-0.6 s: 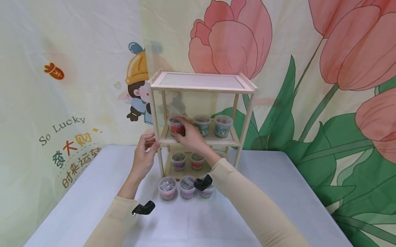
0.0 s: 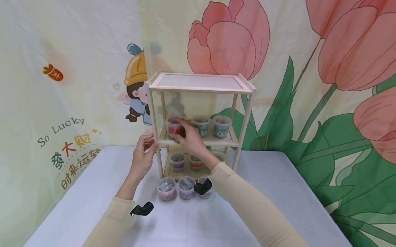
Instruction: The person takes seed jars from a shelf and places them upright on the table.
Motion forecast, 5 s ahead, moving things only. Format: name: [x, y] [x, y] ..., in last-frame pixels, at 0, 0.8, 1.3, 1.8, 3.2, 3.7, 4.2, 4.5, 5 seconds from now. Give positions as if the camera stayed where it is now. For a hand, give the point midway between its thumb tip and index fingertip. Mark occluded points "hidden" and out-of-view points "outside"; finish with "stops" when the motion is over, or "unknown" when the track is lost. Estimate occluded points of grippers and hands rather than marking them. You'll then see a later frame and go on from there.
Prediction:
seed jar with red label: [174, 127] [190, 133] [216, 148] [230, 165] [225, 184] stops
right hand: [170, 127] [186, 136] [213, 152] [227, 168] [222, 186] [222, 189] [229, 187] [229, 183] [218, 151]

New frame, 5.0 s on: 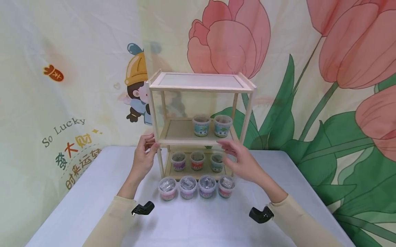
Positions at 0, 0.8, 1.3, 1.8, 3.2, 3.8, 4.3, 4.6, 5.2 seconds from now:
seed jar with teal label: [201, 125] [201, 125] [200, 125] [195, 125] [229, 142] [248, 157] [251, 174] [250, 179] [248, 185]
right hand: [219, 151] [200, 130] [195, 125] [193, 125] [226, 146] [247, 161] [249, 177] [249, 182] [246, 186]

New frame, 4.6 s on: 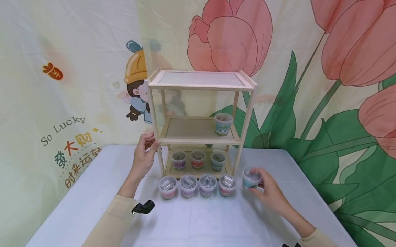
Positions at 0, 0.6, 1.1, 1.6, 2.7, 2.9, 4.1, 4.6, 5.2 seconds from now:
seed jar with teal label: [251, 178] [249, 184] [247, 185] stops
seed jar with teal-green label: [223, 124] [223, 124] [223, 124] [223, 124] [223, 124] [223, 124] [222, 123] [222, 124] [211, 125]
right hand: [249, 181] [247, 186] [245, 187] [245, 188] [238, 161] [231, 146] [219, 121] [218, 121] [205, 125]

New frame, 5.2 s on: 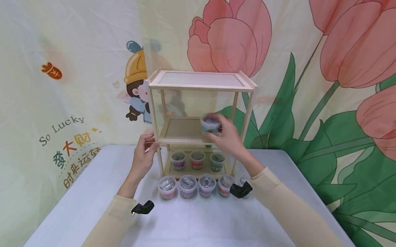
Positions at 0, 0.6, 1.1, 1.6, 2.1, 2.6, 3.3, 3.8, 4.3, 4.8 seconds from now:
seed jar with teal-green label: [211, 126] [194, 147] [184, 171] [175, 195] [173, 203] [171, 207] stops
right hand: [204, 125] [188, 150] [177, 175] [168, 197] [166, 206] [165, 210] [167, 211] [178, 184] [181, 160] [175, 159]

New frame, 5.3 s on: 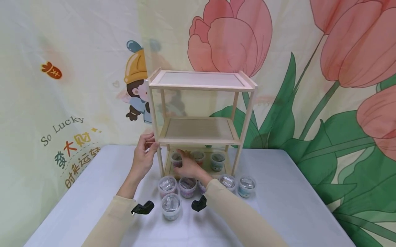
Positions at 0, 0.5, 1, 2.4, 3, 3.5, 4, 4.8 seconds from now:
seed jar with purple label: [177, 161] [175, 161] [175, 162] [193, 179] [196, 200] [194, 204] stops
right hand: [174, 160] [173, 160] [172, 161] [190, 181] [192, 201] [191, 205] [190, 206] [202, 183]

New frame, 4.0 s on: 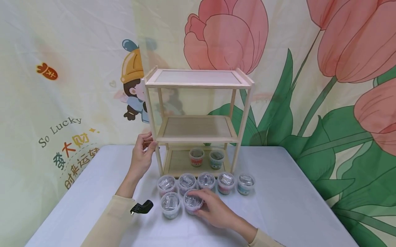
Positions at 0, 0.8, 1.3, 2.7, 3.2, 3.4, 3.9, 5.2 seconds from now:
seed jar with red-green label: [197, 157] [197, 157] [197, 157] [194, 157] [193, 158] [193, 157] [195, 157] [214, 178]
right hand: [189, 204] [200, 181] [198, 158] [190, 159] [190, 159] [190, 159] [190, 158] [211, 181]

